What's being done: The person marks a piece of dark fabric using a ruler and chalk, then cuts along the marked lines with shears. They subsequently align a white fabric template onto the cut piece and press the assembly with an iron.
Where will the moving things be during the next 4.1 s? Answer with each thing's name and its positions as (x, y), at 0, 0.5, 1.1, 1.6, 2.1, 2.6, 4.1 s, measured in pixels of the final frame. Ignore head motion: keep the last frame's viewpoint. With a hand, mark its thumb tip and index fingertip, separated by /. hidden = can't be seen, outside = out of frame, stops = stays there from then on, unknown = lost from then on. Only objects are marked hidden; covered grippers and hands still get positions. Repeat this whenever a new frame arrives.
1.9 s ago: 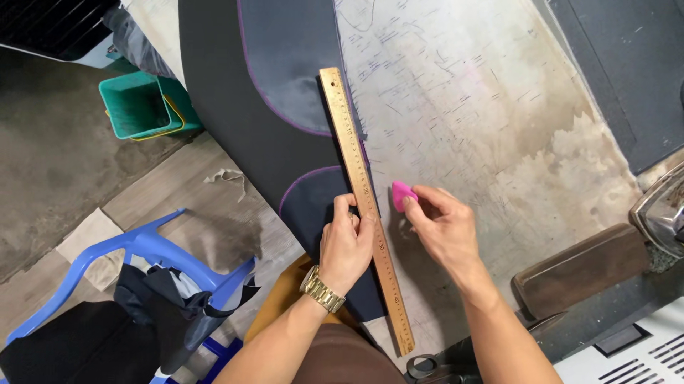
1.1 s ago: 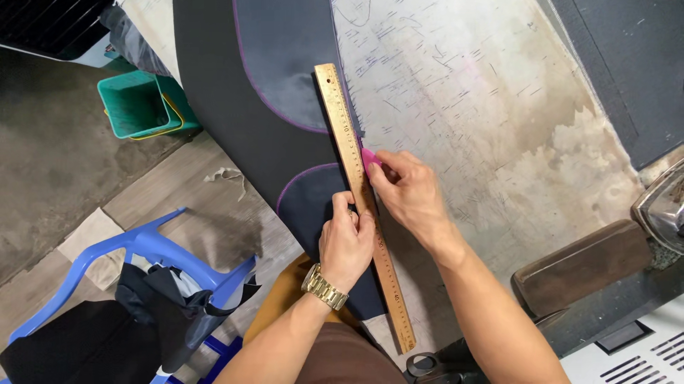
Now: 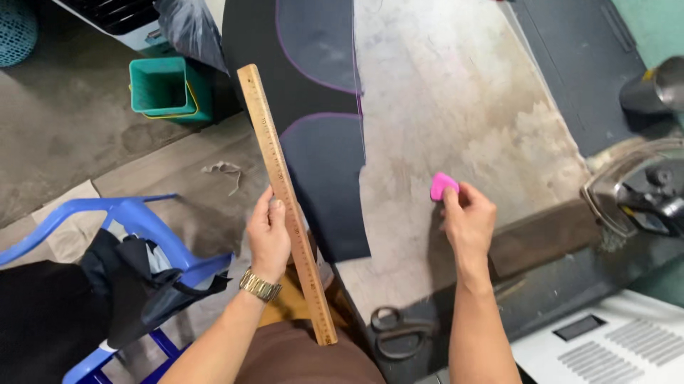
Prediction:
wooden ruler: (286, 205) (378, 202) (416, 179) stops
large black tailor's shears: (433, 323) (452, 320) (461, 327) (394, 255) (379, 233) (373, 223) (368, 198)
dark fabric piece with navy lining: (299, 87) (299, 87) (283, 68) (285, 69) (281, 60) (285, 64) (286, 65)
left hand: (276, 200)/(271, 183) (368, 191)/(375, 176) (338, 199)/(341, 194) (354, 194)/(339, 177) (346, 171)/(338, 174) stops
right hand: (448, 191)/(447, 190) (395, 303)/(409, 318) (408, 324)/(431, 317) (385, 289)/(381, 302) (368, 269)/(367, 270) (356, 259)/(357, 262) (348, 234)/(358, 231)

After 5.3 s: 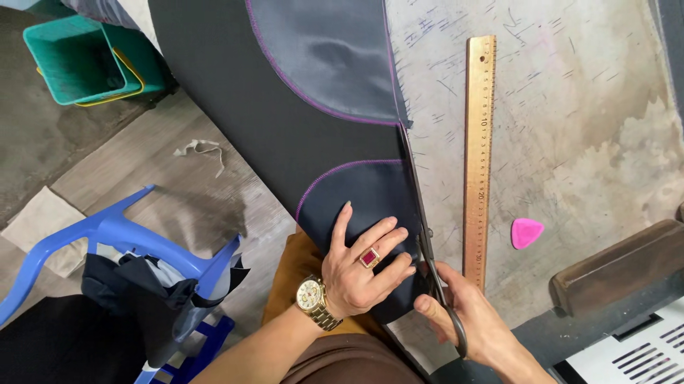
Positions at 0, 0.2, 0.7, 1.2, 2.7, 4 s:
large black tailor's shears: (424, 235) (425, 234) (422, 221) (423, 221) (418, 196) (408, 177)
dark fabric piece with navy lining: (301, 109) (302, 109) (298, 108) (297, 107) (290, 94) (283, 85)
left hand: (415, 264)/(404, 259) (414, 265)/(405, 259) (412, 267)/(404, 260) (410, 263)/(403, 260) (403, 238)/(398, 227) (374, 183)/(373, 183)
right hand: (415, 300)/(413, 275) (415, 298)/(413, 281) (414, 292)/(410, 269) (414, 285)/(415, 279) (412, 270)/(405, 257) (385, 241)/(394, 235)

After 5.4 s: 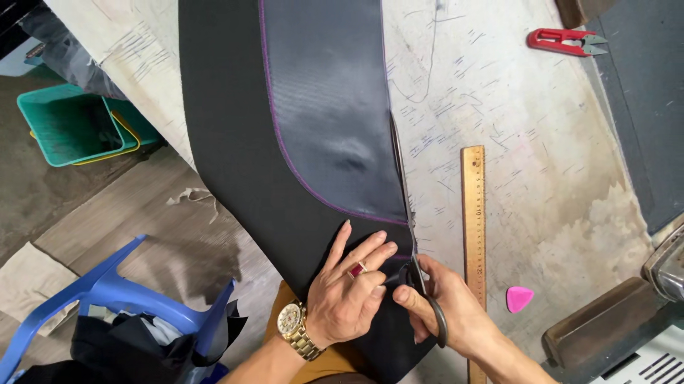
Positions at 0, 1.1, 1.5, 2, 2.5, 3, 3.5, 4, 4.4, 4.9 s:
large black tailor's shears: (411, 226) (399, 194) (393, 189) (392, 184) (394, 158) (392, 145) (394, 133) (389, 94) (388, 95) (386, 45)
dark fabric piece with navy lining: (308, 197) (283, 76) (280, 74) (281, 75) (281, 65) (283, 65) (283, 54) (283, 53) (282, 51) (277, 35)
left hand: (380, 287)/(381, 283) (372, 134)/(381, 120) (372, 135)/(382, 120) (372, 136)/(382, 119) (367, 124)/(382, 116) (372, 127)/(382, 116) (364, 116)/(375, 110) (355, 117)/(366, 96) (354, 117)/(365, 92) (330, 101)/(343, 78)
right hand: (393, 292)/(397, 284) (384, 256)/(381, 247) (377, 251)/(378, 239) (374, 248)/(385, 251) (375, 218)/(379, 217) (367, 197)/(369, 205) (380, 187)/(371, 189) (362, 144)/(361, 153) (362, 148)/(367, 164) (356, 94)/(356, 120)

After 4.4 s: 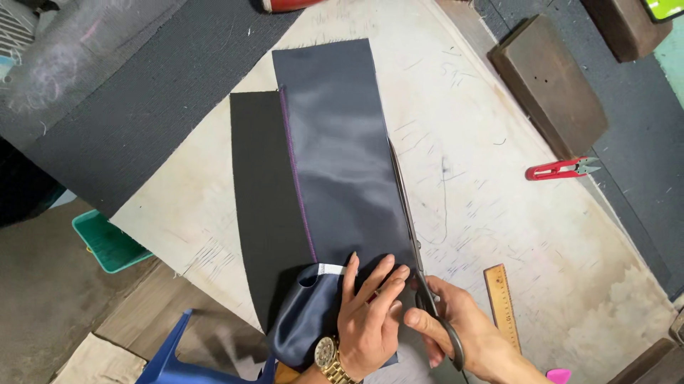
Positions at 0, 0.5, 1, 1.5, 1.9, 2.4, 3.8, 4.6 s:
large black tailor's shears: (415, 244) (406, 207) (401, 197) (400, 187) (391, 159) (392, 156) outside (584, 375)
dark fabric piece with navy lining: (323, 235) (318, 229) (315, 226) (313, 224) (312, 222) (313, 221) (340, 318) (345, 334)
thin trimmed fabric strip: (447, 333) (447, 333) (447, 333) (447, 333) (447, 333) (447, 333) outside hidden
left hand: (397, 301)/(402, 281) (379, 307)/(385, 281) (376, 305)/(382, 278) (370, 302)/(377, 276) (365, 304)/(369, 278) (366, 304)/(370, 278) outside (294, 364)/(290, 353)
right hand: (405, 313)/(407, 304) (394, 276)/(392, 272) (389, 268)/(398, 274) (394, 258)/(396, 262) (381, 229)/(388, 235) (381, 228)/(389, 235) outside outside/(579, 374)

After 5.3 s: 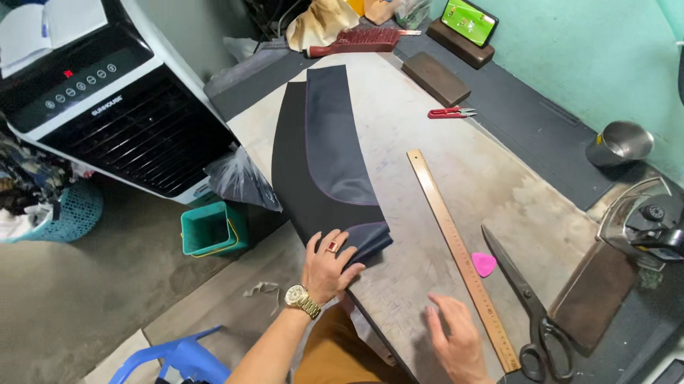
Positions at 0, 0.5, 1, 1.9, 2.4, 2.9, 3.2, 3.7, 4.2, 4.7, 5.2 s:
dark fabric piece with navy lining: (321, 187) (320, 170) (338, 170) (313, 162) (333, 181) (307, 161) (306, 150) (306, 151) (317, 154) (310, 146) (305, 142)
left hand: (360, 261)/(350, 245) (284, 135)/(281, 122) (293, 113)/(277, 118) (254, 114)/(246, 113) (251, 116)/(253, 115) (237, 101)/(236, 101) (235, 89)/(228, 89) (276, 97)/(282, 85) (272, 94)/(280, 81) (269, 102)/(277, 89) (262, 163)/(249, 143)
right hand: (429, 311)/(430, 297) (350, 282)/(367, 299) (411, 258)/(420, 255) (370, 285)/(405, 303) (422, 314)/(453, 328) (395, 267)/(436, 291) (417, 252)/(454, 268) (342, 220)/(363, 223) (371, 264)/(391, 273) (350, 243)/(365, 245) (368, 252)/(368, 239)

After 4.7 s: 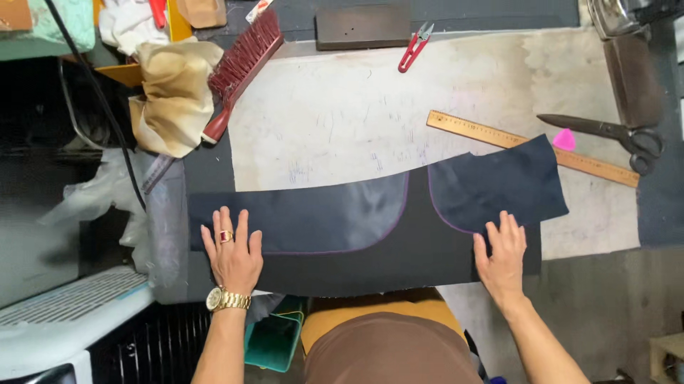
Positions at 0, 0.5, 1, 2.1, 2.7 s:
dark fabric piece with navy lining: (379, 226) (384, 229) (415, 230) (443, 231) (441, 240)
left hand: (258, 233)/(245, 214) (354, 286)/(325, 293) (505, 252)/(483, 239) (515, 257)/(489, 256) (493, 274)/(497, 279)
right hand: (474, 239)/(485, 227) (516, 234)/(509, 227) (566, 237)/(557, 230) (581, 244)/(562, 237) (591, 258)/(605, 249)

